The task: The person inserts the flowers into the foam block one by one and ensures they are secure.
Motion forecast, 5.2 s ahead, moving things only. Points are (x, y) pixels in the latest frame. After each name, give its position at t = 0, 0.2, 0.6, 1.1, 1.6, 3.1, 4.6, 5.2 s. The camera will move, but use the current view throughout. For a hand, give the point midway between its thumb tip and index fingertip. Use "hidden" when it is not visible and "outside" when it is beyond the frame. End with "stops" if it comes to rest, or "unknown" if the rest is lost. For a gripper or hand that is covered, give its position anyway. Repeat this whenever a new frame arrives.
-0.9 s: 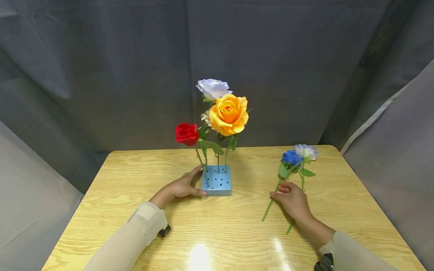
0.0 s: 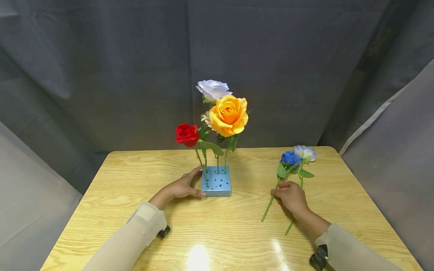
blue rose: (283, 172) (284, 172) (283, 171) (280, 167) (274, 159) (252, 154) (224, 148) (222, 146)
right hand: (280, 188) (280, 187) (279, 186) (276, 181) (270, 178) (248, 179) (224, 169) (222, 166)

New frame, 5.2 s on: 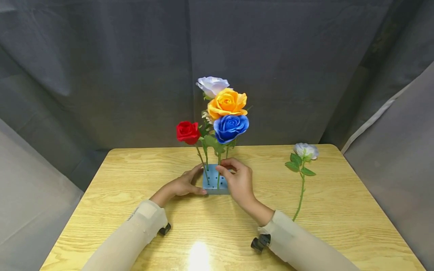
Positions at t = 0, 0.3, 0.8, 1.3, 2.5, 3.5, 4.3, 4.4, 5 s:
right hand: (224, 165) (223, 164) (221, 163) (221, 162) (218, 164) (219, 164) (218, 171) stops

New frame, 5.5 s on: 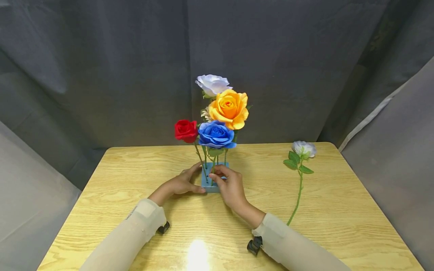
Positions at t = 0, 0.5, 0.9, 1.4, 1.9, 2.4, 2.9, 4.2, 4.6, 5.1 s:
right hand: (216, 173) (215, 176) (215, 178) (215, 178) (215, 179) (215, 181) (215, 180) (228, 177) (244, 178) (266, 180)

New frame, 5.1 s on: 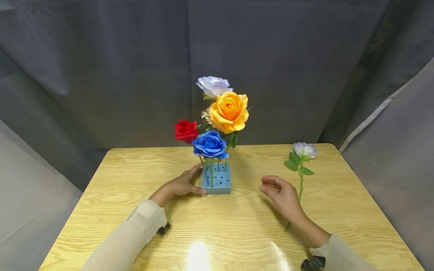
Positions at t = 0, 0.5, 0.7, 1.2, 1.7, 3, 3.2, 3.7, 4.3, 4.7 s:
pale lavender-white rose: (301, 169) (301, 169) (301, 169) (301, 169) (301, 170) (293, 169) (293, 169) (288, 168) (286, 166) (282, 166)
right hand: (266, 182) (287, 185) (295, 187) (305, 193) (303, 196) (304, 199) (304, 199) (303, 199) (300, 197) (296, 195)

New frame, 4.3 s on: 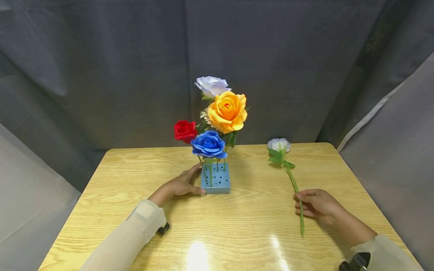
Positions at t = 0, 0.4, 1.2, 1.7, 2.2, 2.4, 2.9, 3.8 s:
pale lavender-white rose: (284, 166) (281, 165) (277, 163) (270, 155) (261, 147) (259, 140) (252, 128) (245, 119)
right hand: (298, 196) (295, 194) (285, 189) (275, 188) (265, 186) (260, 184) (251, 180) (241, 171)

